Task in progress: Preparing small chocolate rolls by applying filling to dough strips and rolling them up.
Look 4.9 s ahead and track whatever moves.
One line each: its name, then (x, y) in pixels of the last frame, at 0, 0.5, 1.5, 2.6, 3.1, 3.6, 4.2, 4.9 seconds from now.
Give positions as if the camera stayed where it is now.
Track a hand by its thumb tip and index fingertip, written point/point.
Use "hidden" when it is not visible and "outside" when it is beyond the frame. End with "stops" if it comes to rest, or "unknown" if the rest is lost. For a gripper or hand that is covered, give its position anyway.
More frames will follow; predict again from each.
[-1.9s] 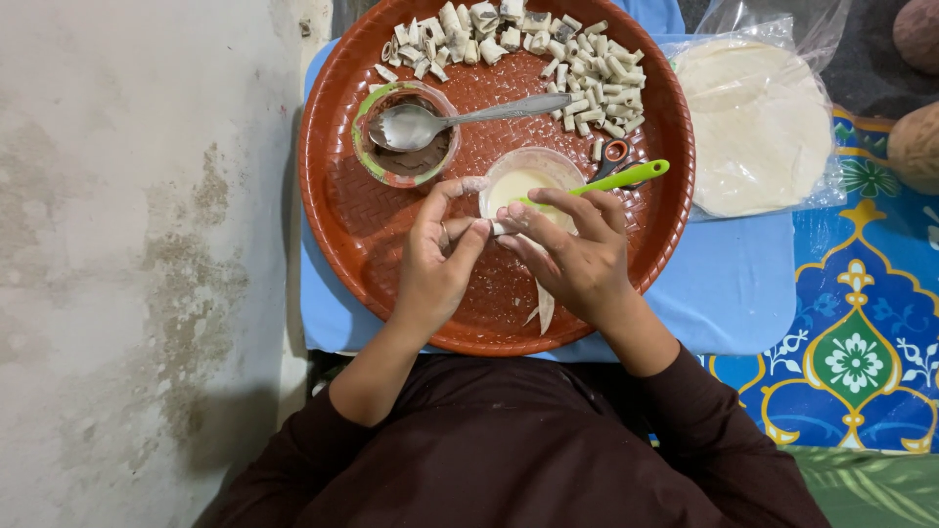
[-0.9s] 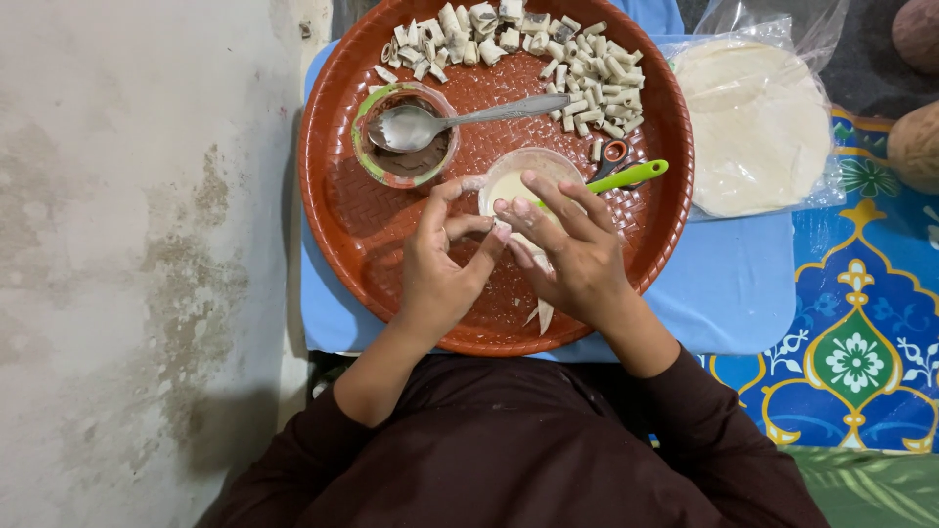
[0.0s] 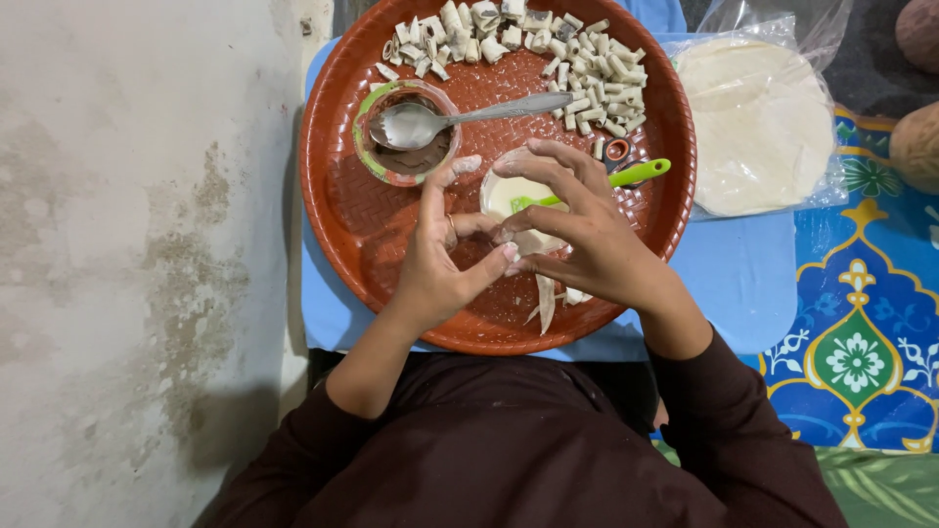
small white dough roll: (518, 246) (518, 233) (494, 236) (494, 235) (490, 234) (503, 224) (509, 212) (510, 206)
left hand: (508, 251)/(467, 166) (503, 238)/(464, 164) (484, 233)/(460, 187) (486, 231)/(470, 193) (483, 234)/(469, 199) (498, 219)/(472, 186) (502, 213)/(477, 178) (500, 218)/(486, 177)
right hand: (501, 268)/(506, 233) (549, 190)/(564, 134) (644, 172)/(625, 174) (648, 160)/(629, 160) (625, 167)/(612, 169) (600, 159)/(665, 140) (521, 207)/(525, 210) (526, 194)/(525, 195)

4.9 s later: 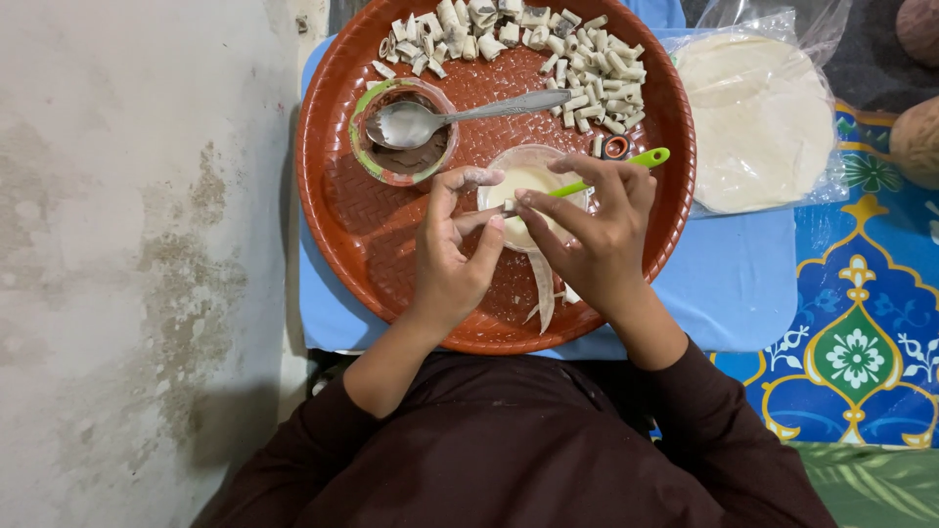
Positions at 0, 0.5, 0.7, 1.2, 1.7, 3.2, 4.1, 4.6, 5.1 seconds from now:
left hand: (499, 218)/(485, 178) (496, 220)/(487, 177) (496, 221)/(484, 176) (496, 225)/(489, 182) (494, 225)/(482, 183) (487, 210)/(481, 182) (498, 219)/(491, 185) (500, 222)/(496, 185) (516, 232)/(500, 186)

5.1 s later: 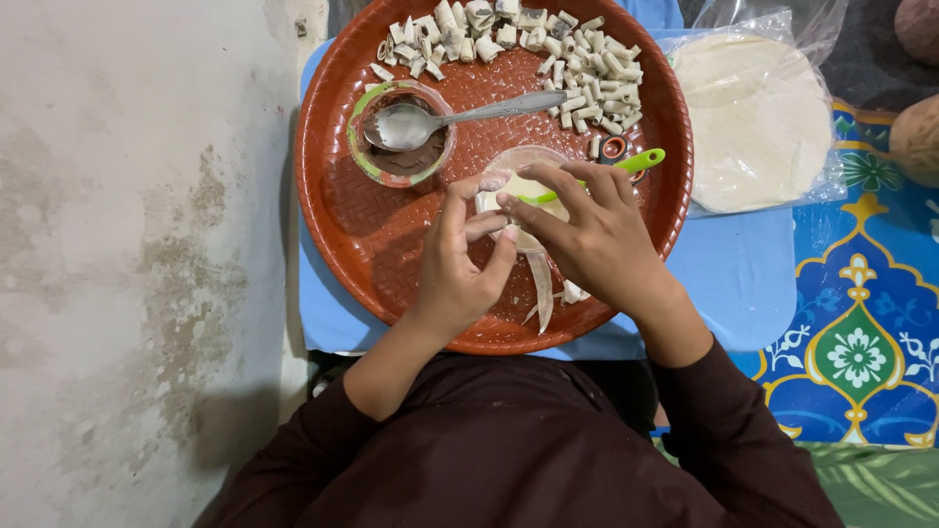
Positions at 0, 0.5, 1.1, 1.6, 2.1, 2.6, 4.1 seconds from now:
left hand: (514, 232)/(498, 186) (511, 219)/(476, 172) (512, 223)/(485, 183) (515, 223)/(498, 193) (511, 220)/(491, 189) (516, 224)/(498, 193) (514, 230)/(500, 195)
right hand: (523, 209)/(515, 204) (519, 244)/(516, 197) (526, 222)/(527, 210) (527, 217)/(534, 199) (550, 207)/(538, 203) (550, 214)/(528, 210) (585, 202)/(540, 220)

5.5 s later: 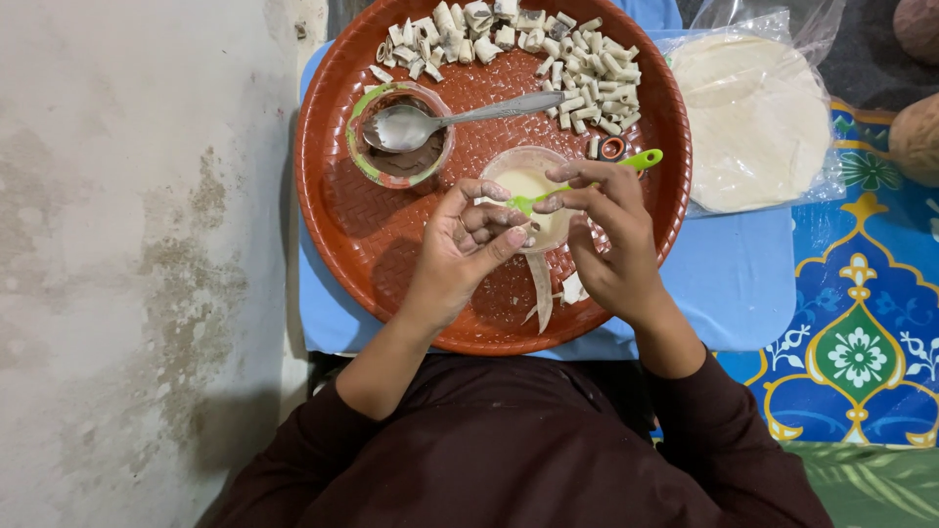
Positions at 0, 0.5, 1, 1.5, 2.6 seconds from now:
right hand: (581, 213)/(537, 204) (572, 222)/(536, 224) (590, 218)/(538, 216) (596, 204)/(537, 225) (529, 239)/(570, 165)

